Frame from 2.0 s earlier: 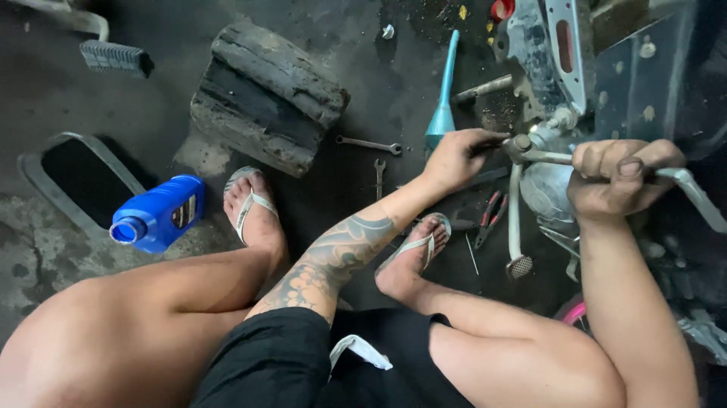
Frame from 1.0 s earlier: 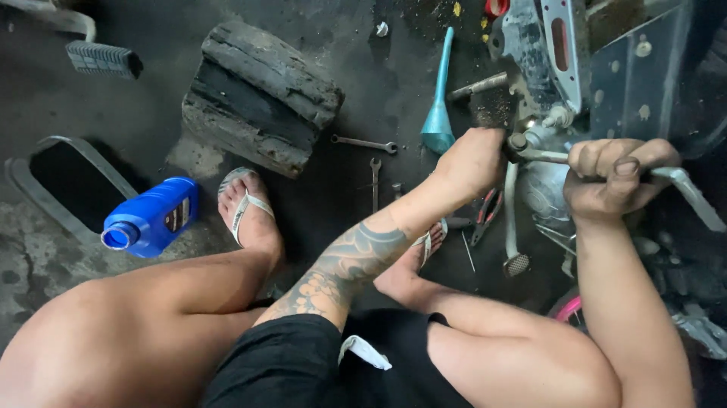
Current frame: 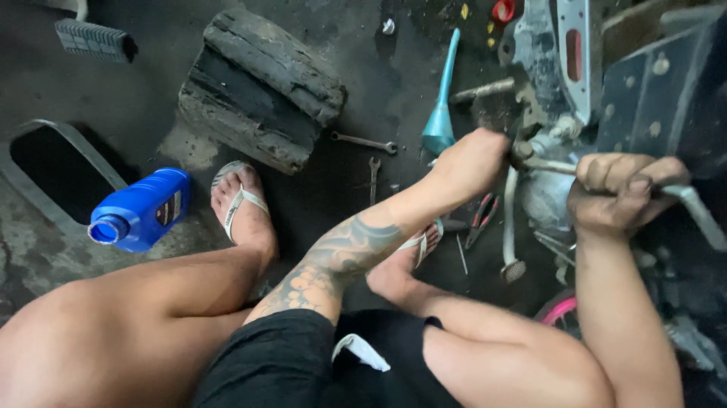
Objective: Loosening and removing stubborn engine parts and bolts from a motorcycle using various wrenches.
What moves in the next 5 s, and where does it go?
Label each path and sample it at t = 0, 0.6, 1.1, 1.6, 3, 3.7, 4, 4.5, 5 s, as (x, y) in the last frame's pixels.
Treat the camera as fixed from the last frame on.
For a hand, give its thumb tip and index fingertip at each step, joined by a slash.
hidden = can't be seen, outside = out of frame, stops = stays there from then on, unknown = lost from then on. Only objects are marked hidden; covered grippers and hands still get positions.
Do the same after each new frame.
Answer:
small silver wrench: (498, 148) (497, 149) (492, 140) (487, 132) (491, 145) hidden hidden hidden (491, 150)
left hand: (501, 162)/(496, 163) (499, 153)/(509, 137) (493, 163)/(501, 141) (475, 149)/(494, 124) (493, 151)/(508, 131) (500, 152)/(495, 155) (482, 159)/(508, 134) (491, 156)/(494, 154) (490, 157)/(502, 138)
right hand: (636, 181)/(645, 185) (637, 173)/(644, 177) (632, 176)/(643, 176) (637, 176)/(649, 172) (628, 169)/(642, 166) (632, 170)/(643, 170) (632, 171)/(644, 169) (633, 176)/(641, 182) (632, 172)/(646, 169)

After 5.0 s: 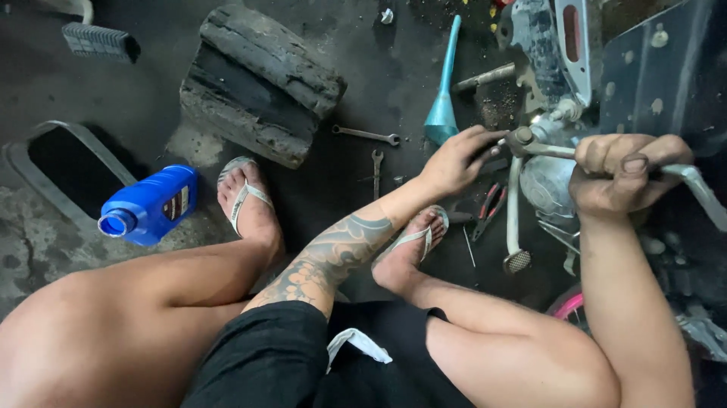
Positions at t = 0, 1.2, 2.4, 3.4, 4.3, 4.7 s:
metal kick-start lever: (569, 153) (567, 160) (561, 166) (558, 169) (538, 220) (562, 182)
small silver wrench: (493, 146) (438, 150) (492, 144) hidden (432, 168) (444, 161)
left hand: (492, 154)/(504, 134) (508, 149)/(506, 148) (492, 152)/(505, 132) (506, 140)/(499, 165) (502, 145)/(499, 154) (510, 134)/(512, 142)
right hand: (633, 166)/(648, 162) (631, 176)/(645, 174) (620, 182)/(635, 178) (613, 178)/(627, 183) (537, 216)/(531, 217) (578, 322)/(596, 293)

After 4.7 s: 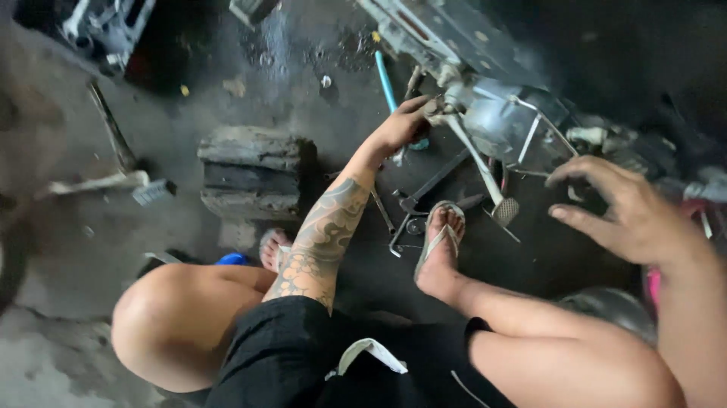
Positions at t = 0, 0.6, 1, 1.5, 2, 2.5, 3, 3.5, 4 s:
small silver wrench: (400, 153) (409, 156) (402, 154) (432, 161) hidden hidden hidden hidden (471, 158)
left hand: (432, 102)/(445, 106) (442, 99)/(448, 106) (438, 102)/(442, 109) (456, 106)/(463, 112) (467, 120)/(474, 120) (461, 110)/(457, 113) (450, 99)/(452, 105) (439, 88)/(434, 109) (455, 134)/(453, 132)
right hand: (559, 219)/(558, 183) (465, 145)/(485, 105) (455, 115)/(470, 98) (456, 126)/(471, 114) (446, 128)/(470, 110) (464, 135)/(474, 125) (447, 143)/(466, 121) (420, 150)/(452, 133) (450, 172)/(455, 180)

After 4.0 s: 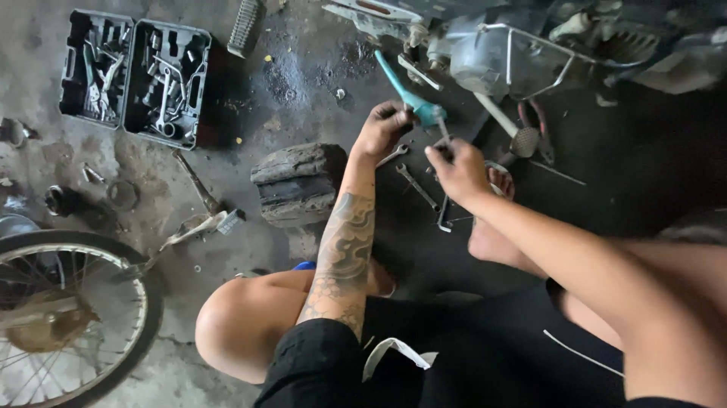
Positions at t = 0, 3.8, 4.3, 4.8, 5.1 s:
metal kick-start lever: (419, 73) hidden (339, 106) (348, 113) (355, 120)
claw hammer with black handle: (482, 134) hidden hidden (421, 141) (436, 136)
left hand: (410, 115)/(409, 114) (318, 85)/(318, 74) (325, 111)/(328, 96) (344, 115)/(343, 110) (344, 120)/(343, 114)

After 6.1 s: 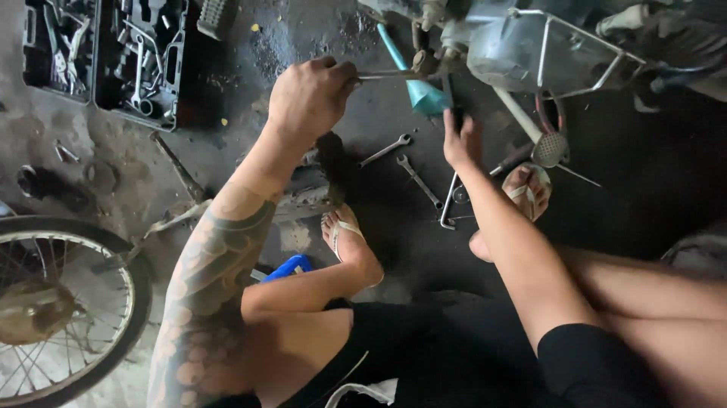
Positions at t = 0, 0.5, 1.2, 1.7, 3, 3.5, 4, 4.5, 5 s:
metal kick-start lever: (366, 76) (372, 75) (378, 76) (375, 78) (375, 88) stops
claw hammer with black handle: (449, 96) (453, 91) (454, 90) (450, 96) (459, 95) (443, 111) (458, 103) (460, 109) (464, 112)
left hand: (350, 81)/(351, 78) (361, 80)/(347, 77) (365, 86)/(352, 83) (367, 84)/(351, 83) (365, 98)/(349, 89) stops
right hand: (446, 114)/(451, 124) (448, 103)/(449, 127) (447, 90)/(458, 113) (436, 87)/(447, 111) (455, 91)/(456, 114) (432, 97)/(439, 122) (448, 93)/(445, 116) (449, 103)/(446, 126) (450, 109)/(454, 128)

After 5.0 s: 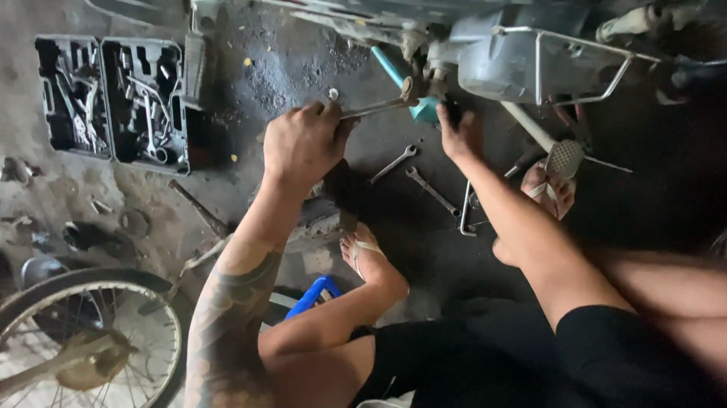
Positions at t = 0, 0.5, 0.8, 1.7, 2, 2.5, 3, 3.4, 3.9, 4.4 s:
metal kick-start lever: (352, 112) (390, 105) (383, 106) (356, 121) (359, 121) (369, 121) (369, 120) (377, 117) (373, 108) (303, 118)
claw hammer with black handle: (452, 109) (443, 111) (437, 138) (467, 87) (472, 80) (475, 84) (483, 75) (490, 83) (486, 181) (459, 153)
left hand: (347, 123)/(330, 117) (372, 128)/(361, 112) (377, 119)/(362, 116) (376, 123)/(375, 129) (379, 124)/(379, 128) (383, 125)/(383, 128) (385, 129)/(383, 130) (390, 118)/(391, 121) (384, 112)/(384, 117) (383, 97)/(387, 91)
right hand: (437, 109)/(445, 126) (427, 116)/(440, 134) (427, 155)/(444, 156) (491, 119)/(468, 71) (496, 120)/(473, 71) (502, 118)/(484, 70) (510, 108)/(497, 64) (520, 112)/(510, 63) (483, 188)/(481, 191) (449, 148)/(462, 136)

